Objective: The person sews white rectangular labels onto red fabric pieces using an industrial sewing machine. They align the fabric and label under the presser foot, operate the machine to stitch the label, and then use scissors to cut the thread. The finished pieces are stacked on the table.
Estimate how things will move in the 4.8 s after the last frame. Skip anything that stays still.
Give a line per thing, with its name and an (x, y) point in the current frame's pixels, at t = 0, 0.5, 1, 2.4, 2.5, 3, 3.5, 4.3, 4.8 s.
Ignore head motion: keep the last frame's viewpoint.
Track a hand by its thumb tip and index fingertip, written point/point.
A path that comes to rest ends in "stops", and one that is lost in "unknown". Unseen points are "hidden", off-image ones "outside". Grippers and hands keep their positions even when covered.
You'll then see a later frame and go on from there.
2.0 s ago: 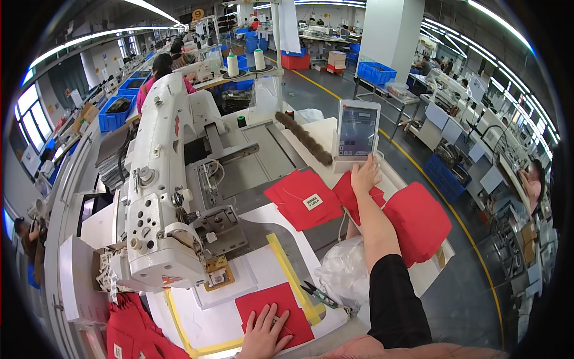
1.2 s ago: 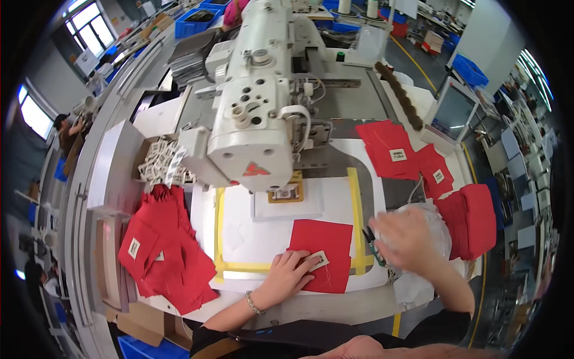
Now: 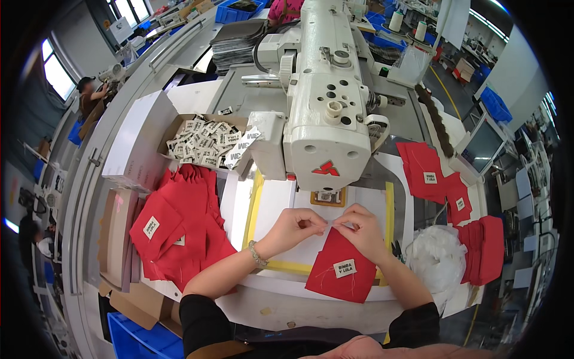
left hand: (320, 231)/(323, 225) (318, 242)/(327, 211) (319, 249)/(325, 210) (320, 252)/(325, 210) (320, 251)/(325, 210) (321, 254)/(328, 212) (323, 253)/(327, 209) (323, 248)/(330, 210) (322, 270)/(337, 247)
right hand: (337, 227)/(339, 226) (341, 238)/(339, 215) (338, 233)/(339, 213) (351, 219)/(357, 204) (351, 222)/(355, 208) (340, 231)/(341, 214) (338, 229)/(342, 213) (354, 250)/(351, 236) (343, 278)/(348, 271)

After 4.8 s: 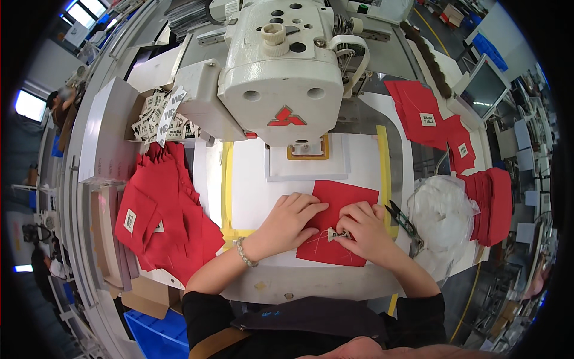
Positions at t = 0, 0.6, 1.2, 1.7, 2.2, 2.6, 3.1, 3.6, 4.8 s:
red fabric piece: (339, 220) (333, 229) (338, 223) (366, 187) (351, 162) (315, 157) (307, 156) (309, 159) (310, 161)
white printed label: (339, 234) (400, 194) (405, 194) stops
left hand: (313, 233)/(326, 207) (322, 270)/(332, 262) (324, 260)/(334, 254) (325, 212)/(334, 206) (311, 189)/(319, 183) (281, 180)/(287, 169) (279, 184)/(275, 167) (280, 188)/(275, 175) (277, 188)/(274, 176)
right hand: (338, 240)/(343, 232) (395, 202)/(398, 180) (354, 234)/(343, 207) (382, 208)/(388, 166) (371, 176)/(378, 134) (344, 187)/(335, 164) (344, 168)/(336, 160) (353, 173)/(345, 158) (357, 181)/(349, 177)

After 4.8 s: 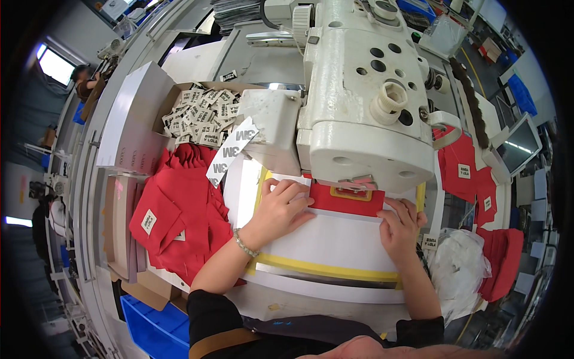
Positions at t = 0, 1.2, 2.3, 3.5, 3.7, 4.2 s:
white printed label: (430, 241) (430, 241) (345, 265) (351, 284) (356, 297) (408, 248)
left hand: (310, 215)/(309, 204) (307, 212)/(307, 204) (337, 263)/(344, 252) (341, 279)/(340, 281) (339, 298)/(334, 302) (320, 310)/(314, 310)
right hand: (388, 221)/(381, 217) (394, 221)/(391, 212) (352, 262)/(354, 245) (354, 278)/(352, 257) (355, 291)/(351, 276) (412, 250)/(416, 246)

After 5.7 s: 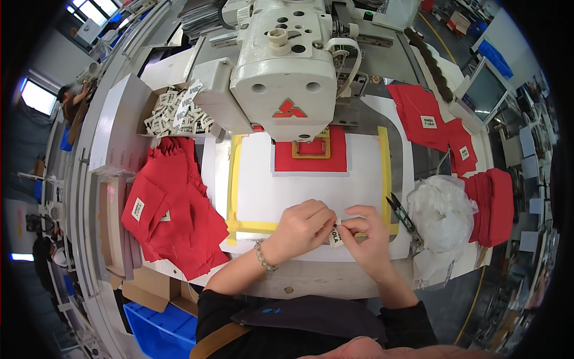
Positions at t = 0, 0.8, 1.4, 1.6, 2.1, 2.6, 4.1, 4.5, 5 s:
white printed label: (335, 235) (341, 236) (345, 234) (352, 221) (342, 226) (340, 229) (345, 228) (344, 224) (348, 217)
left hand: (330, 218)/(331, 216) (332, 228)/(338, 221) (301, 212)/(302, 211) (289, 231)/(286, 228) (331, 222)/(332, 211) (331, 220)/(332, 216) (337, 247)/(334, 240) (324, 237)/(326, 233) (320, 225)/(322, 223)
right hand: (340, 229)/(348, 211) (344, 233)/(350, 225) (347, 229)/(354, 223) (355, 218)/(360, 212) (346, 224)/(354, 212) (343, 227)/(347, 219) (350, 225)/(355, 218) (340, 237)/(349, 200) (336, 224)/(334, 209)

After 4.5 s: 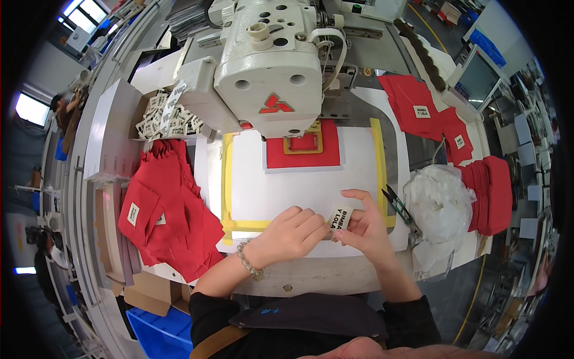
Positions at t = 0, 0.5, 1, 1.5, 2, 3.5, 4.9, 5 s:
white printed label: (340, 218) (344, 211) (358, 207) (359, 208) (359, 212) (350, 209) (320, 201) (312, 194)
left hand: (320, 233)/(322, 228) (315, 220)/(316, 218) (330, 247)/(324, 243) (332, 262)/(324, 250) (336, 245)/(335, 240) (338, 217)/(338, 206) (313, 204)/(313, 198) (309, 197)/(306, 189)
right hand: (336, 231)/(343, 194) (331, 219)/(329, 203) (342, 205)/(347, 198) (346, 206)/(353, 195) (347, 210)/(355, 197) (344, 202)/(346, 181) (327, 201)/(323, 183) (323, 198)/(322, 182)

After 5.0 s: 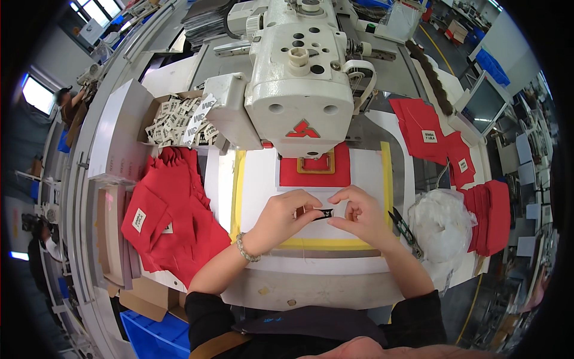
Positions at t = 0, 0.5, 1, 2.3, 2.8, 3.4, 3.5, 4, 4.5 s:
white printed label: (323, 214) (313, 166) (314, 164) (316, 165) (313, 165) stops
left hand: (319, 217)/(318, 208) (305, 183)/(311, 177) (304, 188)/(310, 176) (315, 201)/(316, 173) (317, 200)/(316, 183) (301, 183)/(295, 167) stops
right hand: (333, 218)/(333, 202) (325, 175)/(323, 170) (329, 178)/(324, 171) (333, 185)/(332, 172) (328, 186)/(326, 171) (319, 188)/(317, 172) (323, 191)/(319, 175) (336, 185)/(333, 177) (329, 187)/(323, 171)

